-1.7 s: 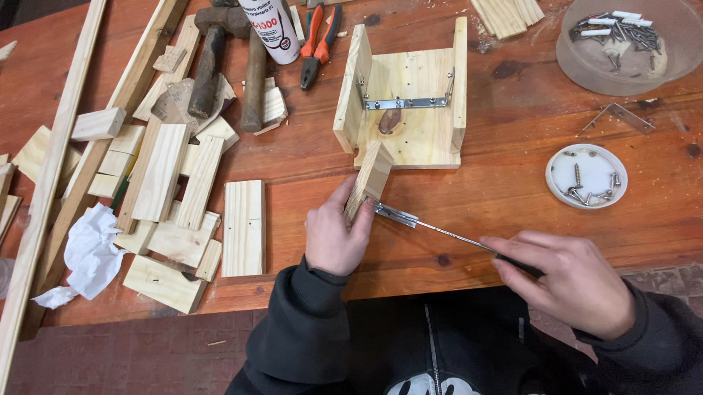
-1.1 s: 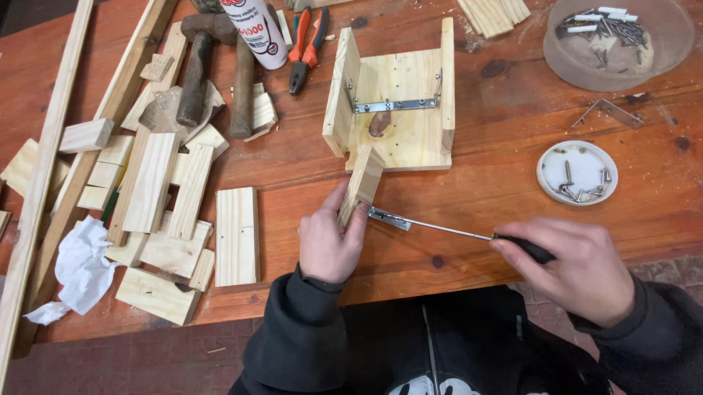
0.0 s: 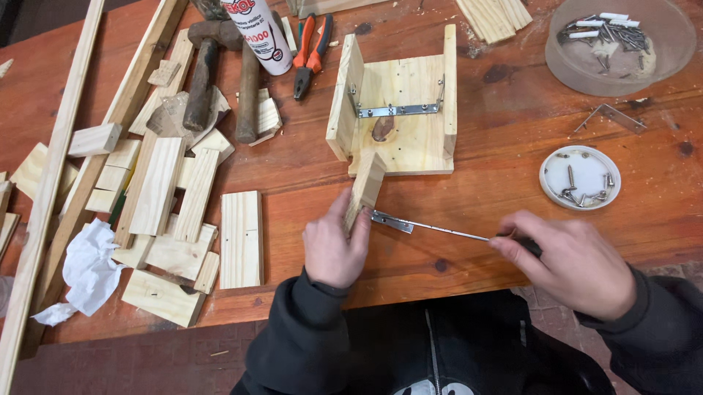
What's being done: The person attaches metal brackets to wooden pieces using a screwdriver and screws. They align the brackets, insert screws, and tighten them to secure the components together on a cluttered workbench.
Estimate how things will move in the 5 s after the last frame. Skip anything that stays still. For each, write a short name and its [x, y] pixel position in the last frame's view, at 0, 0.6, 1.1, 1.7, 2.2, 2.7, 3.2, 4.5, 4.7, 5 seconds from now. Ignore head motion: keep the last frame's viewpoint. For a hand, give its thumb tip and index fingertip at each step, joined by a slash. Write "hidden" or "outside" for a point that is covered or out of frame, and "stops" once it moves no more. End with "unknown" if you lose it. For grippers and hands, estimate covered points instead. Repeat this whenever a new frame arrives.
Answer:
screwdriver with black and green handle: [483, 239] [482, 238] [473, 237] [476, 235] [479, 235] [471, 246] [471, 254] [470, 252] [468, 252] [464, 250]
right hand: [498, 247]/[506, 233] [493, 248]/[500, 234] [492, 253]/[476, 232] [500, 241]/[490, 229] [488, 253]/[492, 227] [480, 254]/[480, 258] [479, 268]/[484, 249] [481, 264]/[475, 245] [478, 269]/[467, 261] [502, 271]/[452, 243]

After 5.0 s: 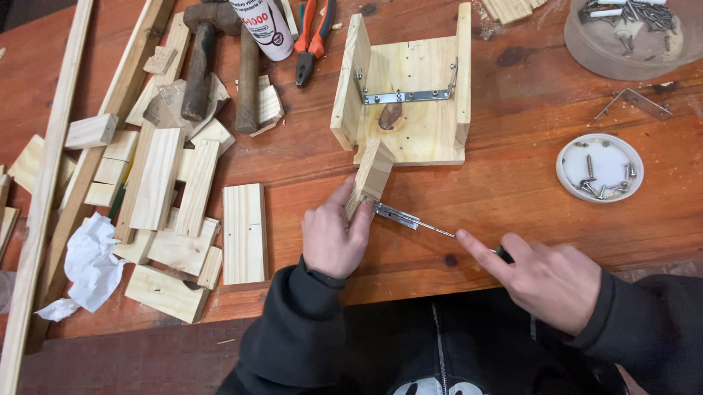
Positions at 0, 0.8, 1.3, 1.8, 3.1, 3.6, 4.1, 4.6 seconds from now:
small rectangular wooden board: [371, 179] [372, 179] [374, 182] [374, 182] [439, 200] [463, 207] [462, 208] [498, 193]
screwdriver with black and green handle: [478, 244] [477, 244] [480, 248] [480, 245] [554, 189] [543, 169] stops
metal L-bracket: [395, 216] [395, 216] [397, 217] [399, 218] [451, 217] [473, 225] [476, 228] [510, 216]
left hand: [367, 202]/[358, 172] [366, 203]/[356, 173] [367, 202]/[357, 173] [371, 205]/[360, 178] [426, 197]/[431, 169] [460, 221]/[461, 181] [460, 223]/[463, 186] [495, 209]/[497, 173]
right hand: [517, 264]/[465, 235] [517, 264]/[465, 234] [473, 280]/[454, 237] [476, 260]/[444, 243] [565, 202]/[569, 190] [534, 220]/[521, 209] [492, 243]/[488, 236] [601, 196]/[598, 187]

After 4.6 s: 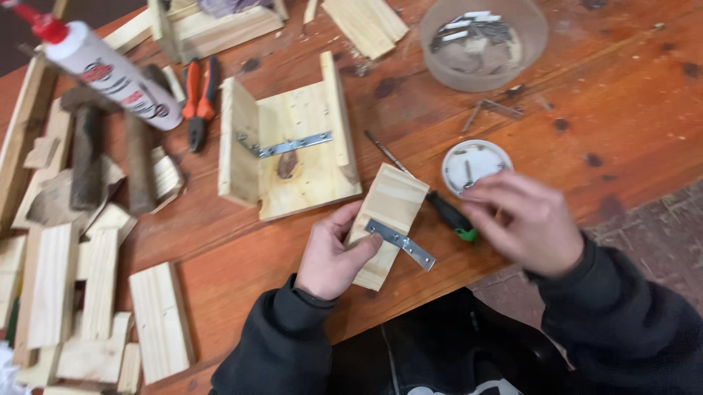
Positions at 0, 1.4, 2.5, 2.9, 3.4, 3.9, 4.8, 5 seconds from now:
small rectangular wooden board: [387, 223] [397, 216] [399, 218] [346, 236] [274, 220] stops
screwdriver with black and green handle: [426, 192] [426, 192] [426, 192] [426, 191] [447, 245] [392, 264] stops
metal L-bracket: [402, 242] [415, 232] [412, 245] [369, 270] [301, 251] stops
small metal screw: hidden [418, 209] [395, 233] [358, 237] [318, 241] [284, 245] stops
left hand: [387, 240]/[384, 204] [398, 231]/[393, 197] [394, 236]/[391, 204] [338, 269]/[340, 228] [275, 253]/[260, 218] stops
right hand: [465, 209]/[460, 202] [433, 208]/[424, 203] [405, 229]/[414, 228] [440, 232]/[445, 192] [467, 266]/[459, 238] [413, 282]/[399, 264] [411, 279]/[388, 258] [411, 281]/[394, 248]

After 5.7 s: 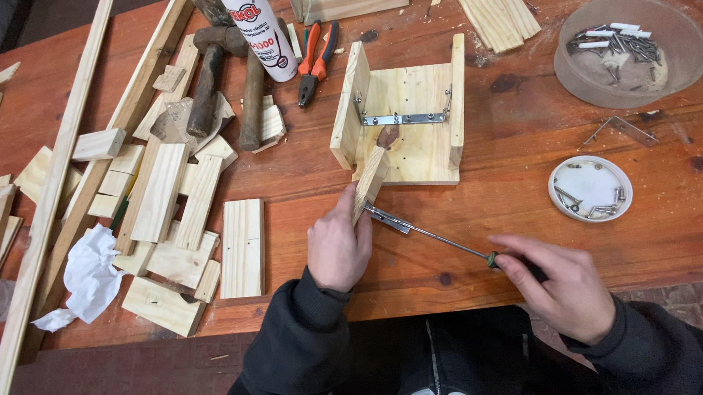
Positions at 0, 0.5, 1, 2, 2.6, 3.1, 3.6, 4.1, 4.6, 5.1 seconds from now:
screwdriver with black and green handle: [476, 253] [478, 248] [474, 246] [480, 242] [480, 238] [475, 242] [474, 254] [458, 255] [454, 255] [457, 262]
right hand: [502, 264]/[498, 239] [499, 262]/[496, 240] [492, 258]/[491, 241] [489, 249]/[505, 235] [489, 250]/[507, 234] [489, 250]/[488, 242] [487, 267]/[471, 255] [488, 275]/[452, 245] [457, 285]/[447, 242] [466, 275]/[440, 248]

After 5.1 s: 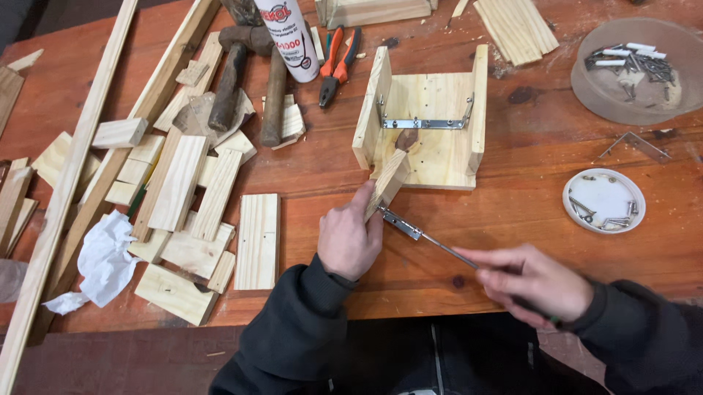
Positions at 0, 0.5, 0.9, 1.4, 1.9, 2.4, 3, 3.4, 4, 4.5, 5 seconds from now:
small rectangular wooden board: [388, 183] [393, 183] [392, 182] [391, 188] [434, 202] [465, 220] [517, 195] [563, 166] [447, 70] [396, 89] [415, 117]
screwdriver with black and green handle: [472, 264] [472, 259] [473, 262] [537, 287] [545, 176] [565, 202] stops
U-shaped wooden box assembly: [424, 125] [424, 125] [424, 125] [424, 125] [424, 125] [424, 125] [424, 125] [426, 124] [432, 186] [430, 191] [429, 192]
metal L-bracket: [401, 224] [402, 225] [401, 223] [404, 224] [446, 228] [473, 255] [519, 233] [539, 213] [444, 119] [397, 119] [422, 140]
left hand: [374, 216]/[369, 182] [376, 217]/[376, 182] [378, 216]/[376, 183] [381, 220]/[378, 189] [430, 217]/[430, 179] [453, 234]/[457, 213] [447, 197]/[440, 173] [443, 201]/[432, 184] [472, 298]/[444, 253] [345, 135]/[346, 112] [378, 132]/[368, 111]
right hand: [479, 279]/[453, 252] [484, 283]/[464, 246] [481, 271]/[455, 251] [535, 305]/[507, 271] [539, 198]/[544, 188] [480, 235]/[492, 177] [532, 211]/[545, 182] [571, 189]/[616, 160] [466, 82]/[493, 51] [408, 96]/[412, 69] [428, 117]/[433, 99]

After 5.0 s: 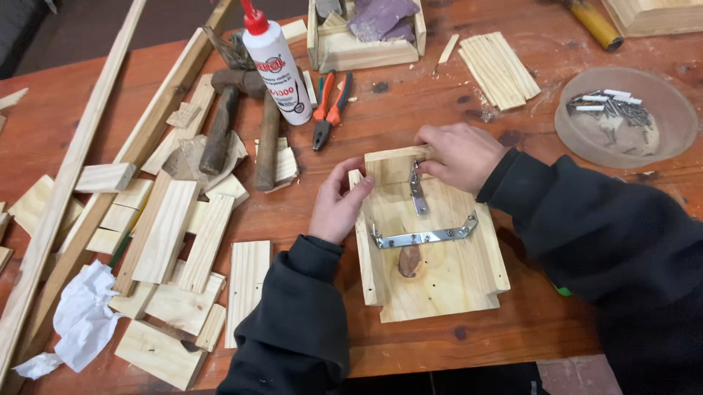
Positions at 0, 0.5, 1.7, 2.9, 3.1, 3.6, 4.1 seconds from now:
small rectangular wooden board: [409, 167] [400, 177] [396, 173] stops
left hand: [373, 182]/[362, 160] [376, 176]/[370, 162] [408, 223]/[408, 212] [395, 227]/[407, 224] stops
right hand: [422, 167]/[426, 150] [417, 183]/[419, 154] [415, 197]/[410, 157] [420, 196]/[408, 155] stops

